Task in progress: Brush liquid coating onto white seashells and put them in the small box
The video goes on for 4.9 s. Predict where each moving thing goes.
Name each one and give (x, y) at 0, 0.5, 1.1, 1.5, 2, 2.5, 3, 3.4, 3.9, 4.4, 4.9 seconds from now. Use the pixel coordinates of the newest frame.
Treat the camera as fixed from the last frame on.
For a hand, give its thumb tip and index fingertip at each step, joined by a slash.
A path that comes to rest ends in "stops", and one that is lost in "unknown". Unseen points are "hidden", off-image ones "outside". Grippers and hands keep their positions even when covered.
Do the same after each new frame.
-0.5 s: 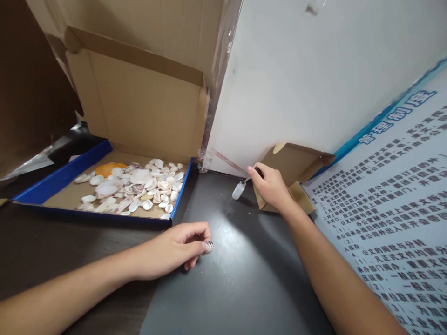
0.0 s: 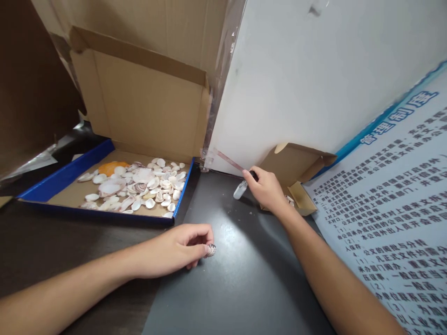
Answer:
small patterned white seashell: (211, 249) (210, 251) (210, 252) (210, 252) (210, 253) (210, 253) (210, 241) (208, 222) (207, 225) stops
black-capped applicator brush: (252, 176) (252, 177) (252, 177) (252, 179) (246, 182) (248, 178) (263, 170) (240, 209) (233, 223) (234, 229) (231, 237)
left hand: (218, 250)/(207, 253) (218, 252)/(206, 255) (217, 253)/(206, 256) (216, 253)/(206, 257) (215, 253)/(206, 258) (215, 253)/(206, 257) (217, 239)/(207, 245) (211, 221)/(205, 226) (211, 224)/(204, 227) (212, 225)/(204, 229) (211, 227)/(203, 231)
right hand: (244, 172)/(253, 183) (246, 171)/(254, 185) (246, 170)/(255, 186) (244, 170)/(255, 187) (237, 179)/(244, 188) (243, 178)/(245, 183) (258, 167)/(262, 176) (239, 210)/(238, 213) (232, 225)/(231, 225) (231, 228)/(230, 233) (226, 236)/(227, 240)

